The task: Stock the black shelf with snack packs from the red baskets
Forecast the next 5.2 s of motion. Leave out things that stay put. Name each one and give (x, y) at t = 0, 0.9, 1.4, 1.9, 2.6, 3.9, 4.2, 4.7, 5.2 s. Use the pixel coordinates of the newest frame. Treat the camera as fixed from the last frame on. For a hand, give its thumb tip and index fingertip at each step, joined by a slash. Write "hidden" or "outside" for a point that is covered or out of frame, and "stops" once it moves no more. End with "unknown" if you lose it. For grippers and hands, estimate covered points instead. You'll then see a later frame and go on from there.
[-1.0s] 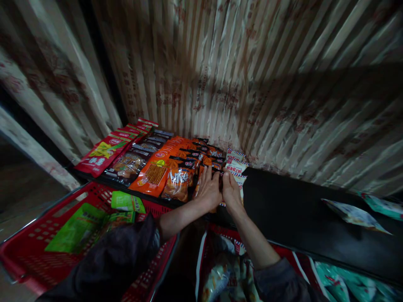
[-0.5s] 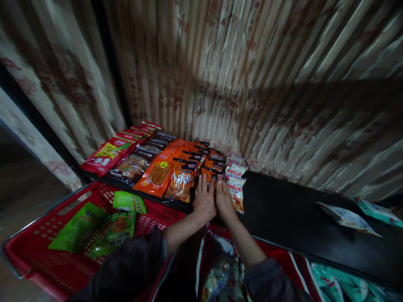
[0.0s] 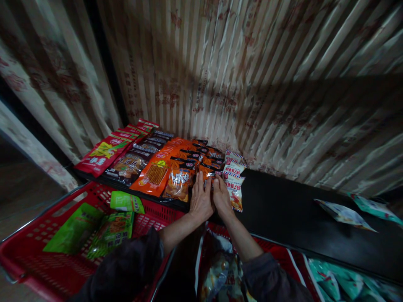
white snack pack with striped edges: hidden hidden (230, 253) (251, 269) (271, 237) hidden (277, 226) (269, 208) (269, 208)
left hand: (214, 197)/(210, 179) (235, 257)/(237, 251) (222, 260)/(226, 246) (249, 236)/(253, 235) (281, 211)/(271, 225) (275, 195)/(273, 195) (279, 199)/(270, 202) (267, 193)/(257, 190) (273, 194)/(265, 193)
right hand: (216, 179)/(214, 175) (257, 241)/(249, 236) (235, 249)/(227, 253) (267, 255)/(255, 243) (281, 236)/(273, 222) unknown

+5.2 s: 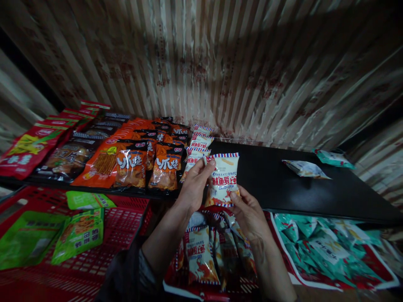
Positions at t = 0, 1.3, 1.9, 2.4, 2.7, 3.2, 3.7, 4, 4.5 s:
white snack pack with striped edges: (222, 179) (237, 172) (233, 171) (238, 169) (242, 165) (235, 163) (220, 168) (234, 180) (238, 187)
left hand: (220, 163)/(217, 164) (228, 180)/(228, 171) (227, 177)/(226, 172) (226, 177)/(223, 170) (231, 178)/(226, 165) (234, 177)/(222, 157) (226, 172)/(222, 163) (232, 187)/(234, 178) (240, 188)/(236, 183)
right hand: (230, 193)/(227, 183) (247, 182)/(250, 173) (237, 187)/(242, 174) (240, 185)/(247, 173) (241, 185)/(252, 171) (240, 190)/(246, 171) (224, 202)/(222, 184) (252, 182)/(249, 173) (249, 183)/(242, 178)

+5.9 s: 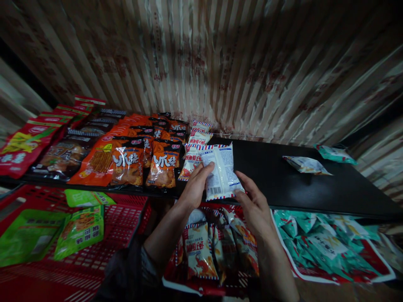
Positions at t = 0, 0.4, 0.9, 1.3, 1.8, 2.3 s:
white snack pack with striped edges: (220, 171) (219, 170) (226, 167) (240, 167) (238, 169) (235, 140)
left hand: (216, 163)/(217, 161) (220, 164)/(218, 163) (228, 170)/(220, 164) (227, 177)/(226, 167) (227, 183)/(228, 165) (231, 152)/(227, 138)
right hand: (234, 188)/(235, 173) (237, 186)/(237, 178) (222, 190)/(235, 168) (235, 183)/(245, 172) (247, 177)/(238, 177) (236, 148)/(239, 142)

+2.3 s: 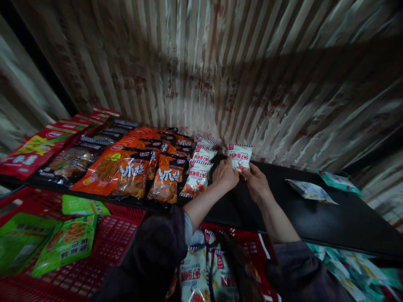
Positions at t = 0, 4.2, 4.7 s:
white snack pack with striped edges: (239, 159) (220, 151) (223, 155)
left hand: (235, 171)/(231, 157) (210, 160)/(211, 154) (206, 178)/(199, 163)

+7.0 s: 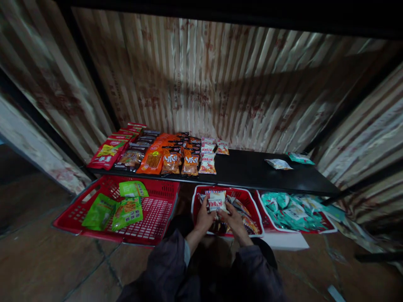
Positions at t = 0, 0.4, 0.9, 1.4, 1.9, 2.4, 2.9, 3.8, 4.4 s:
white snack pack with striped edges: (216, 203) (226, 203) (226, 207) (224, 212) (225, 207) (222, 215) (224, 208) (217, 192) (217, 193)
left hand: (215, 214)/(209, 196) (223, 201)/(221, 196) (223, 212)/(222, 204) (222, 221)/(220, 212) (220, 221)/(218, 210) (213, 222)/(216, 211) (212, 214)/(213, 209) (213, 205)/(212, 203) (211, 182)/(212, 172)
right hand: (220, 210)/(221, 202) (232, 209)/(234, 198) (240, 204)/(239, 202) (236, 200)/(240, 199) (237, 195)/(237, 194) (229, 200)/(229, 198) (231, 188)/(233, 191) (223, 206)/(225, 202) (224, 212)/(225, 203)

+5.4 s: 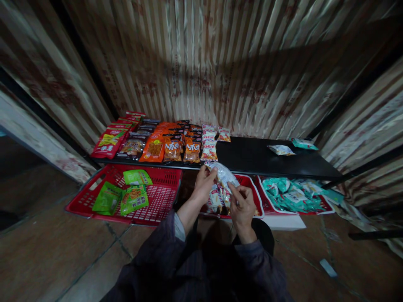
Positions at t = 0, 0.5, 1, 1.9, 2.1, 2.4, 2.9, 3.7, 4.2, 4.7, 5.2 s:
white snack pack with striped edges: (224, 176) (218, 176) (214, 181) (217, 194) (220, 188) (224, 180) (221, 181) (214, 171) (215, 170) (220, 171) (217, 178)
left hand: (216, 166)/(213, 167) (209, 162)/(209, 166) (208, 164)/(207, 166) (220, 173)/(219, 176) (220, 178)/(221, 176) (218, 188)/(220, 183) (214, 187)/(217, 186) (211, 183)/(212, 178) (215, 188)/(215, 174) (222, 201)/(222, 182) (213, 186)/(212, 184)
right hand: (234, 193)/(226, 184) (224, 205)/(218, 192) (231, 192)/(224, 189) (231, 174)/(230, 176) (234, 169)/(234, 172) (239, 163)/(239, 167) (238, 163)/(237, 169) (222, 179)/(222, 175) (224, 181)/(224, 171) (223, 180)/(222, 174) (222, 182)/(218, 183)

